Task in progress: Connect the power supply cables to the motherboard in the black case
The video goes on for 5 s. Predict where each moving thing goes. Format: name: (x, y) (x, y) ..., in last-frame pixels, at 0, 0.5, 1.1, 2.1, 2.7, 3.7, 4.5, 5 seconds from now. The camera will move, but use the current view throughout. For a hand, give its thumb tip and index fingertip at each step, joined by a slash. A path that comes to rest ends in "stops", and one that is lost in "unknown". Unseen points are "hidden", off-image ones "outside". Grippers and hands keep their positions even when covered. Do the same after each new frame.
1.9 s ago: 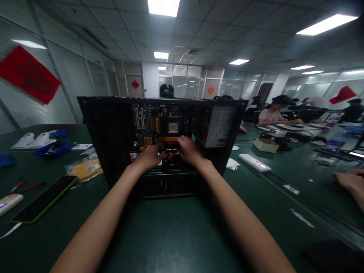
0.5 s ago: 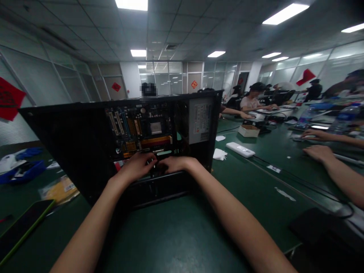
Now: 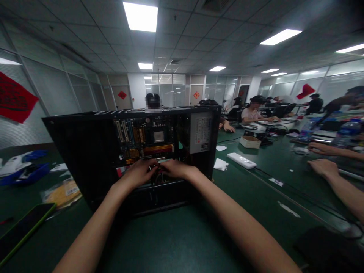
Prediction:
multicolored power cable bundle with connector: (159, 170) (154, 161) (152, 164) (156, 164) (160, 167) stops
left hand: (156, 167)/(159, 167) (154, 161)/(160, 151) (149, 158)/(155, 154) (156, 161)/(159, 157) (154, 167)/(157, 165) (155, 164)/(156, 163) stops
right hand: (162, 175)/(160, 173) (159, 160)/(155, 152) (158, 162)/(152, 158) (162, 161)/(156, 156) (170, 166)/(164, 165) (169, 165)/(165, 162) stops

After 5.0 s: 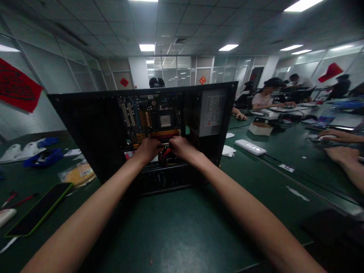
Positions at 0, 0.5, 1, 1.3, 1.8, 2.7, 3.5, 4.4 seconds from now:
left hand: (161, 148)/(162, 148) (160, 148)/(162, 147) (161, 148)/(163, 146) (161, 149)/(163, 147) (160, 146)/(161, 143) (163, 150)/(163, 146) (165, 155)/(166, 148) (162, 151)/(165, 151)
right hand: (174, 147)/(171, 147) (171, 145)/(168, 144) (170, 146)/(168, 145) (170, 145)/(168, 145) (170, 144)/(167, 145) (169, 143)/(166, 143) (178, 141)/(171, 138) (177, 142)/(169, 141)

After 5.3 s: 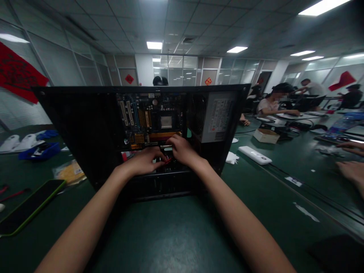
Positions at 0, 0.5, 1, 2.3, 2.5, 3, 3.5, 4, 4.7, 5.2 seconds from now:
multicolored power cable bundle with connector: (167, 158) (166, 165) (162, 155) (164, 153) (163, 153) (162, 157) (158, 155) (158, 156) (161, 155) (162, 156)
left hand: (164, 163)/(165, 163) (161, 157)/(162, 159) (156, 158)/(167, 150) (156, 156)/(167, 151) (156, 156)/(167, 147) (162, 157)/(168, 140) (154, 146)/(157, 143) (156, 147)/(159, 143) (153, 149)/(158, 145) (158, 152)/(163, 150)
right hand: (174, 147)/(166, 146) (175, 174)/(174, 173) (167, 153)/(160, 155) (169, 133)/(167, 147) (165, 138)/(164, 148) (163, 155)/(159, 152) (164, 148)/(161, 148) (165, 152)/(161, 148) (169, 153)/(168, 152) (168, 157)/(167, 154)

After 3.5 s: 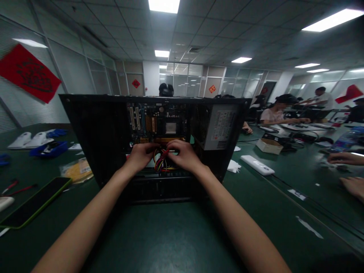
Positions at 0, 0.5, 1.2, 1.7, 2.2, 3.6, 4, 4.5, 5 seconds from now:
left hand: (158, 150)/(162, 147) (161, 151)/(163, 148) (157, 152)/(162, 149) (162, 156)/(166, 154) stops
right hand: (168, 153)/(166, 152) (169, 157)/(165, 153) (172, 158)/(172, 156) (171, 161)/(170, 158) (172, 162)/(171, 159) (172, 165)/(171, 161) (173, 159)/(170, 160) (173, 158)/(171, 155) (173, 157)/(171, 155)

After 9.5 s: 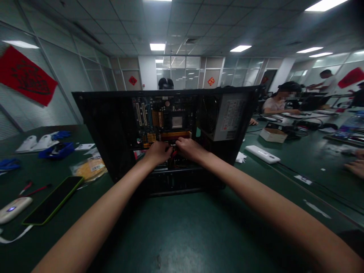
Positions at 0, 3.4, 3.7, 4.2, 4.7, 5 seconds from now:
right hand: (178, 148)/(177, 147) (278, 177)/(271, 168) (227, 182)/(228, 174) (214, 174)/(227, 177) (197, 168)/(201, 167) (179, 153)/(177, 153)

